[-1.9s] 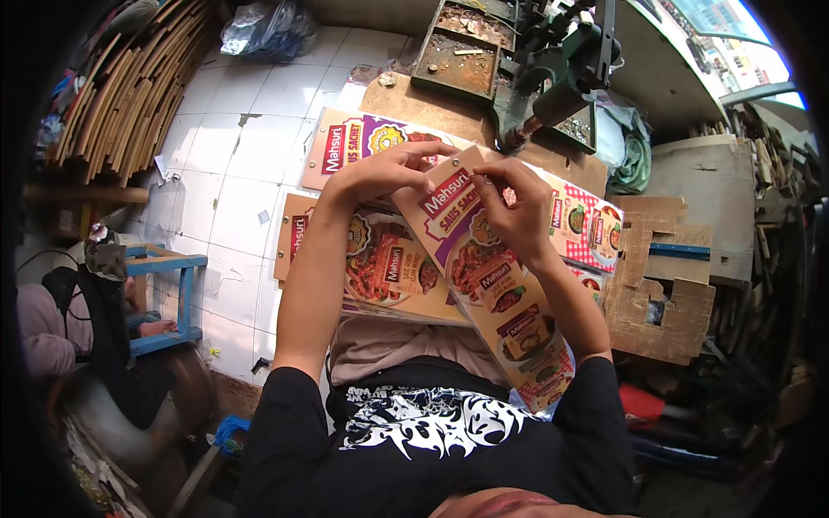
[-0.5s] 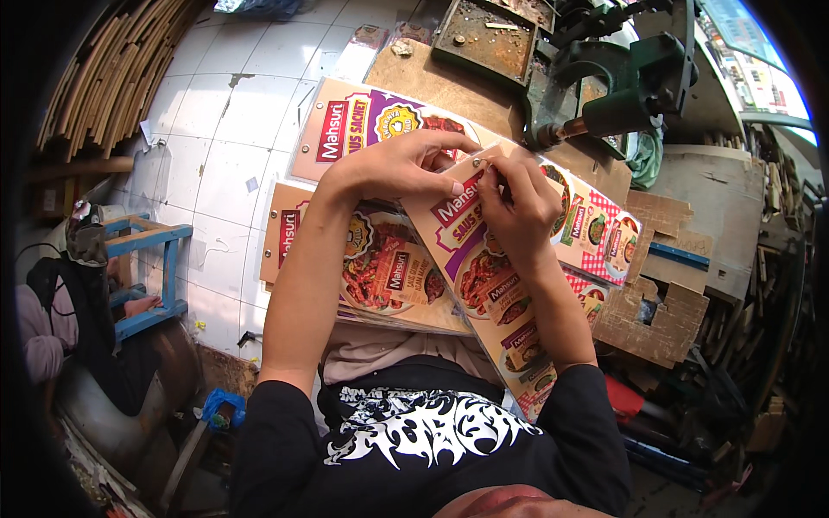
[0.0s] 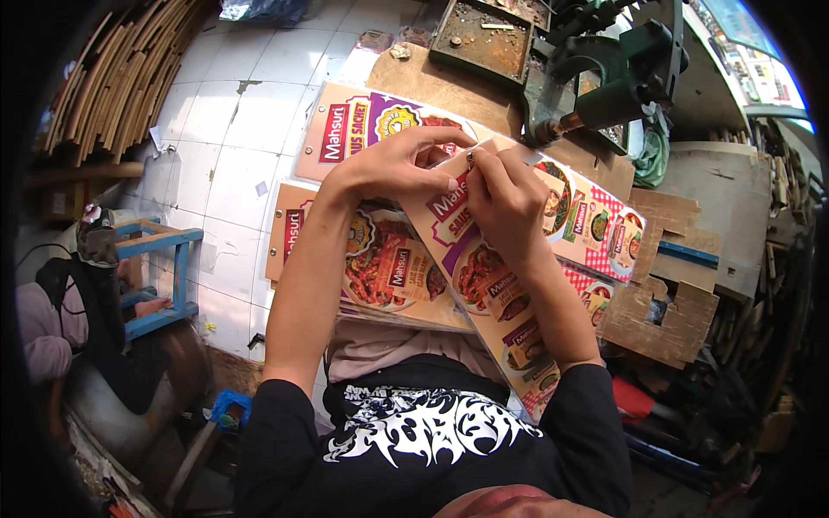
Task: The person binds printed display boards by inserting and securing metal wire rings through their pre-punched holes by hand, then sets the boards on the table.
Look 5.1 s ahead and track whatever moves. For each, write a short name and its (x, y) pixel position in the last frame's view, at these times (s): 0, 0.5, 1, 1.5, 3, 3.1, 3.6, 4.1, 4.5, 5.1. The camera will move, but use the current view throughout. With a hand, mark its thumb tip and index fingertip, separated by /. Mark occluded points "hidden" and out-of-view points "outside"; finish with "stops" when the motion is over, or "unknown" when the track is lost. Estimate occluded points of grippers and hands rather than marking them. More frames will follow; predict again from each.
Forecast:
printed Mahsuri display board: (496, 287) (496, 286) (496, 286) (496, 285) (498, 287) (499, 289) (522, 306) (510, 375) (467, 429) (457, 436)
small bent metal wire ring: hidden hidden hidden hidden hidden hidden hidden hidden (481, 371) (460, 387)
left hand: (454, 191)/(474, 152) (459, 185)/(468, 166) (457, 181)/(474, 147) (453, 187)/(475, 147) (450, 133)/(448, 151) (447, 132)/(447, 149) (493, 203)/(506, 174) (471, 304)/(497, 291) (416, 399)/(434, 356) (407, 408)/(427, 362)
right hand: (480, 166)/(480, 158) (492, 160)/(497, 153) (484, 164)/(485, 154) (481, 175)/(481, 153) (500, 162)/(506, 150) (501, 161)/(507, 149) (590, 178)/(598, 167) (528, 316)/(524, 304) (463, 363)/(476, 357) (446, 375)/(461, 374)

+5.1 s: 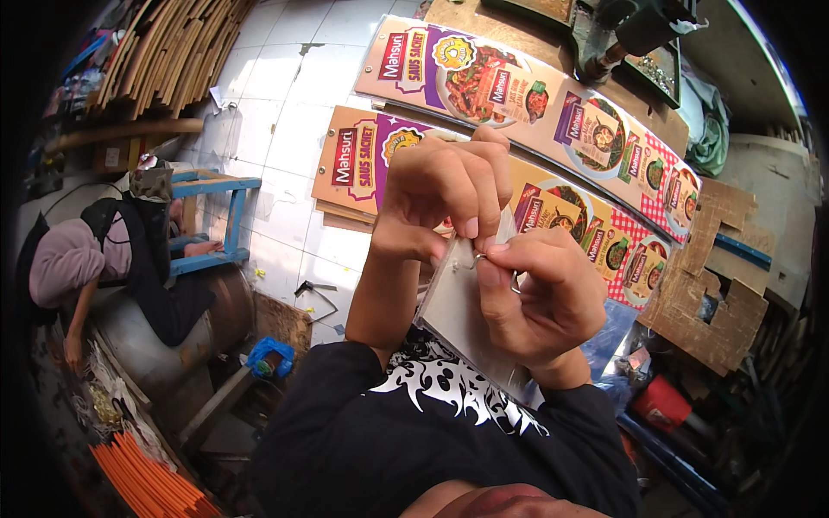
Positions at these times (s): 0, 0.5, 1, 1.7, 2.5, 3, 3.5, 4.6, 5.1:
left hand: (432, 275)/(462, 232) (438, 278)/(462, 233) (434, 268)/(459, 229) (449, 260)/(464, 228) (440, 269)/(463, 232) (437, 277)/(465, 237) (434, 279)/(459, 239) (438, 279)/(463, 237) (449, 271)/(469, 229)
right hand: (483, 258)/(499, 244) (482, 258)/(496, 247) (485, 260)/(496, 250) (485, 260)/(496, 252) (486, 261)/(498, 251) (483, 264)/(498, 256) (479, 268)/(485, 258) stops

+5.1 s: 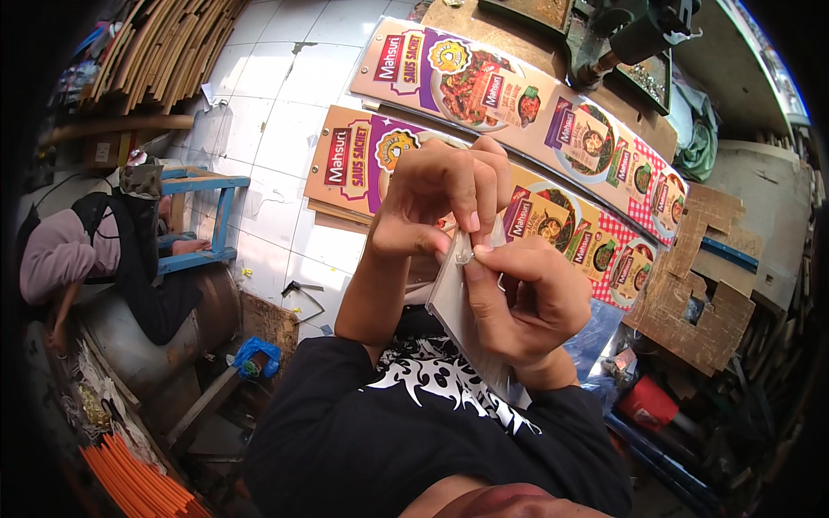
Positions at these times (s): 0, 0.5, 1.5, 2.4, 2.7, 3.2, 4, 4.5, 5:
printed Mahsuri display board: (478, 330) (478, 331) (479, 329) (478, 332) (479, 332) (478, 318) (549, 253) (572, 246) (576, 246)
small bent metal wire ring: (483, 264) (481, 277) (487, 266) (482, 268) (485, 267) (507, 264) hidden hidden hidden
left hand: (445, 268)/(463, 228) (445, 262)/(463, 224) (444, 263)/(461, 224) (445, 258)/(458, 223) (445, 258)/(461, 224) (434, 256)/(454, 240) (500, 137)/(506, 112) (529, 160)/(525, 125) (463, 121)/(470, 122)
right hand: (468, 267)/(479, 254) (474, 266)/(491, 255) (472, 251)/(491, 243) (472, 258)/(488, 253) (480, 259)/(496, 250) (489, 258)/(513, 249) (565, 246)/(567, 233) (608, 203)/(608, 198) (611, 197)/(612, 193)

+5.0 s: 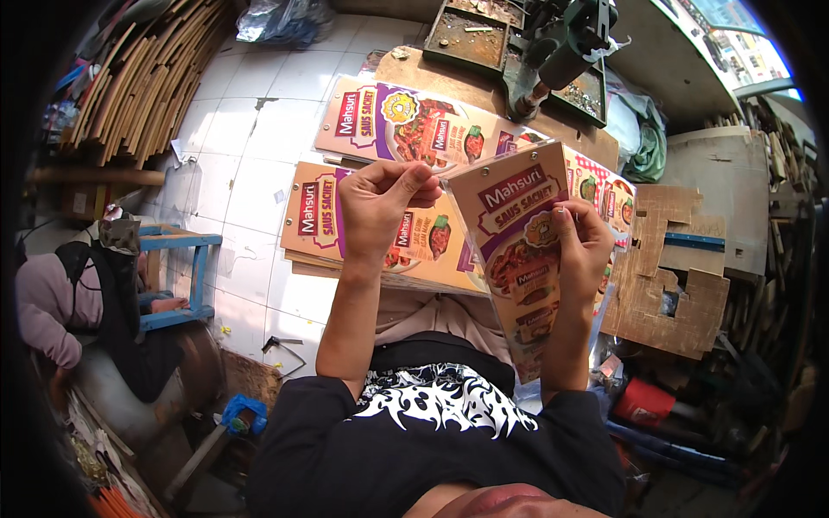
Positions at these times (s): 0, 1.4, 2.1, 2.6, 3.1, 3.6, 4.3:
printed Mahsuri display board: (531, 262) (523, 281) (521, 280) (518, 279) (514, 277) (512, 280) (500, 274)
small bent metal wire ring: hidden (521, 227) (512, 217) (495, 221) (538, 221) (538, 235) hidden
left hand: (415, 166)/(422, 166) (480, 224)/(484, 187) (475, 225)/(479, 189) (467, 232)/(470, 193) (459, 219)/(466, 193) (449, 209)/(452, 178) (402, 207)/(414, 197)
right hand: (556, 212)/(557, 208) (515, 214)/(523, 203) (508, 210)/(513, 200) (491, 223)/(499, 208) (525, 219)/(542, 209) (545, 232)/(556, 222) (622, 274)/(624, 265)

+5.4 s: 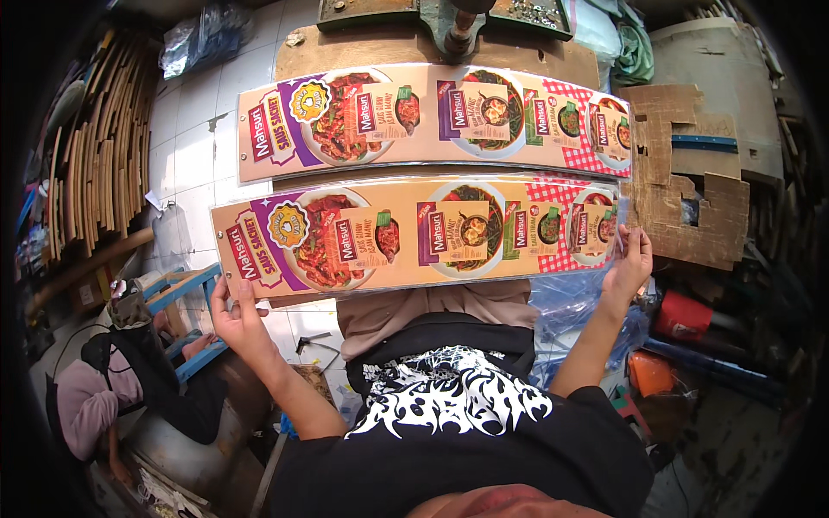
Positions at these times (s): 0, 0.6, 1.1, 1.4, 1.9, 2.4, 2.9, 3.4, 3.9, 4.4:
printed Mahsuri display board: (417, 236) (437, 235) (404, 254) stops
printed Mahsuri display board: (431, 115) (431, 115) (431, 113) (433, 110) (433, 110) (463, 108) (501, 263) (495, 306) (468, 318) (463, 317)
small bent metal wire ring: hidden hidden hidden hidden hidden hidden (502, 272) (524, 222) (450, 246) (451, 253)
left hand: (242, 280)/(230, 272) (251, 221)/(246, 201) (245, 134)/(236, 119) (241, 127)/(234, 116) (233, 123)/(218, 108) (221, 134)/(218, 91) (342, 224)/(341, 137) (411, 276)/(416, 214) (414, 289)/(428, 221) (407, 297)/(421, 217)
right hand: (636, 231)/(634, 229) (644, 173)/(640, 172) (636, 144)/(634, 144) (638, 140)/(633, 140) (639, 143)/(637, 143) (670, 150)/(666, 146) (538, 251)/(518, 238) (514, 223)/(518, 203) (456, 241)/(461, 230) (459, 248)/(462, 237)

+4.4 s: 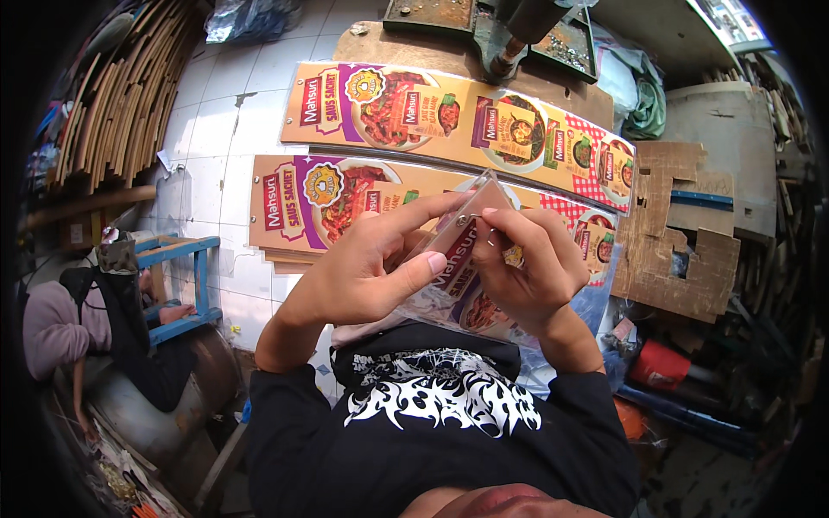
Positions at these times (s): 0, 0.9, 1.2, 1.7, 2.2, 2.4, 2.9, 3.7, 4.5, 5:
printed Mahsuri display board: (487, 280) (485, 281) (484, 285) (486, 283) (489, 268) (492, 267) (504, 265) (513, 260) (500, 267) (502, 267)
small bent metal wire ring: (482, 225) (477, 231) (475, 238) (498, 223) (490, 206) (469, 227) (467, 241) (465, 248) (526, 225) (572, 193)
left hand: (434, 261)/(457, 195) (426, 266)/(448, 202) (429, 268)/(452, 203) (429, 253)/(448, 211) (412, 265)/(429, 209) (421, 261)/(427, 211) (444, 271)/(441, 212) (448, 281)/(449, 218) (433, 250)/(436, 213) (426, 243)/(425, 212)
right hand: (488, 224)/(496, 210) (481, 230)/(487, 216) (475, 241)/(484, 220) (482, 226)/(491, 212) (482, 209)/(491, 198) (466, 223)/(477, 214) (466, 243)/(476, 230) (472, 262)/(477, 236) (506, 225)/(525, 210) (577, 194)/(578, 180)

